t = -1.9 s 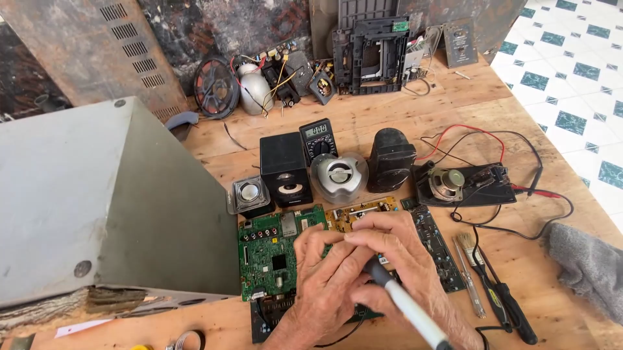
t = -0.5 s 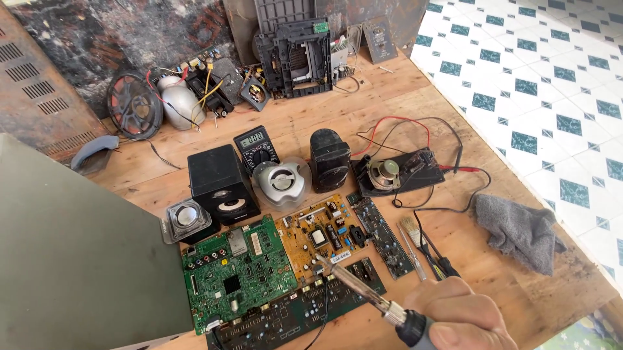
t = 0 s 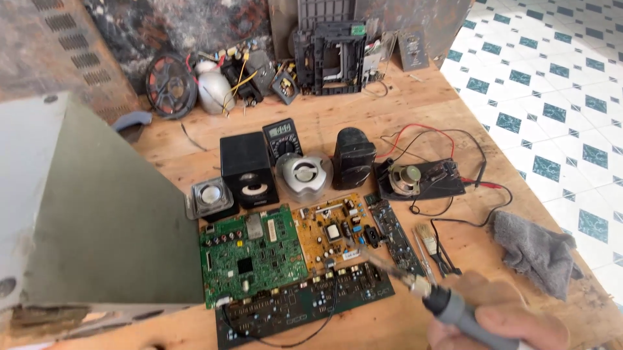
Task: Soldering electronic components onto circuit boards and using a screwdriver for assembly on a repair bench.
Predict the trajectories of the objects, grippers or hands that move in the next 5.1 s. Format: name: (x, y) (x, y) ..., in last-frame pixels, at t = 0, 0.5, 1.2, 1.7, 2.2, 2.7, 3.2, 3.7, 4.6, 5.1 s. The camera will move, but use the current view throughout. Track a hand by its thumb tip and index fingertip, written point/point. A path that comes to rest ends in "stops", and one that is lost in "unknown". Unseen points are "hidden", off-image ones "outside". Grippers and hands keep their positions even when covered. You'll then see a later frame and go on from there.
grey and white soldering iron: (472, 323) (468, 285) (356, 210) (329, 216) (328, 215) (327, 216) stops
right hand: (450, 333)/(486, 316) (451, 294)/(459, 260) (331, 215)/(330, 206) (312, 219)/(313, 213) (311, 218)/(312, 211) (311, 218)/(312, 211) stops

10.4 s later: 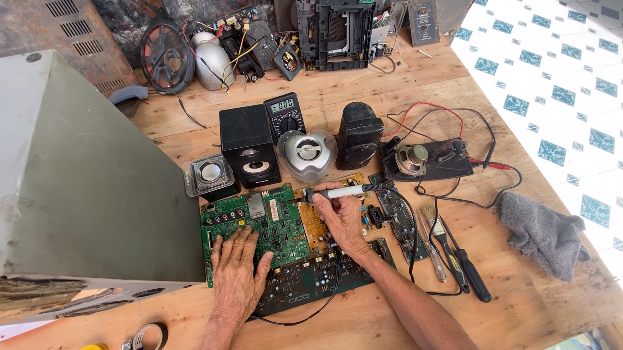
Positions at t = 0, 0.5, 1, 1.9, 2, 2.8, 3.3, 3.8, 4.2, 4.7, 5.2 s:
left hand: (270, 253)/(256, 232) (270, 253)/(256, 233) (270, 253)/(256, 233) (269, 253)/(256, 232) (268, 253)/(257, 232) (268, 252)/(256, 232) (268, 253)/(256, 232) (270, 250)/(256, 229) (288, 241)/(273, 212) (290, 244)/(273, 214) (292, 249)/(266, 219)

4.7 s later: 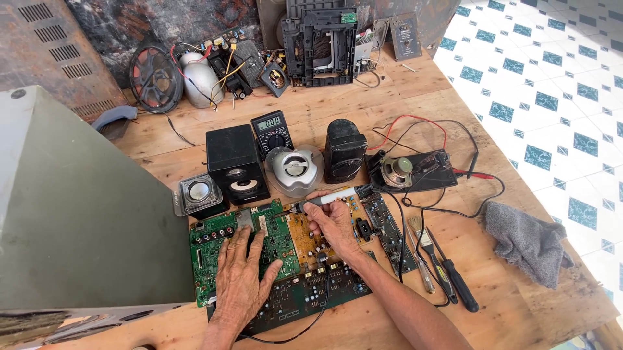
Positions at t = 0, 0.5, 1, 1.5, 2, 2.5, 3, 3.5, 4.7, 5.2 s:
grey and white soldering iron: (327, 198) (325, 201) (324, 202) (329, 199) (319, 204) (316, 205) (316, 204) (317, 204) stops

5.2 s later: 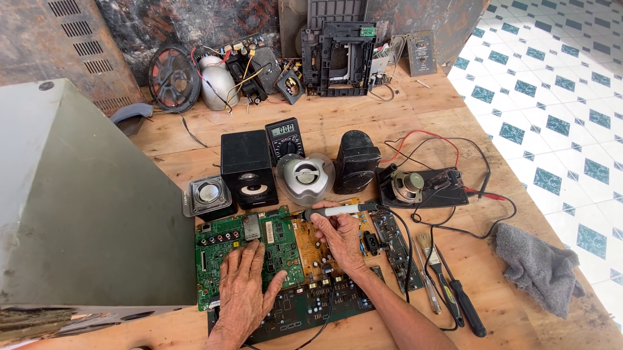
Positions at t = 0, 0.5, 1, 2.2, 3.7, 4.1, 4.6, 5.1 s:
grey and white soldering iron: (330, 211) (331, 211) (334, 210) (338, 209) (401, 220) (353, 246) (342, 248) (335, 252)
left hand: (283, 273)/(261, 244) (283, 272)/(261, 244) (283, 272)/(261, 243) (285, 271)/(262, 244) (285, 273)/(263, 246) (293, 286)/(273, 253) (302, 301)/(285, 265) (302, 300)/(284, 265)
right hand: (314, 216)/(313, 210) (315, 214)/(313, 209) (316, 214)/(314, 209) (320, 214)/(317, 223) (376, 227)/(370, 216) (334, 251)/(333, 240) (323, 253)/(322, 242) (317, 256)/(316, 244)

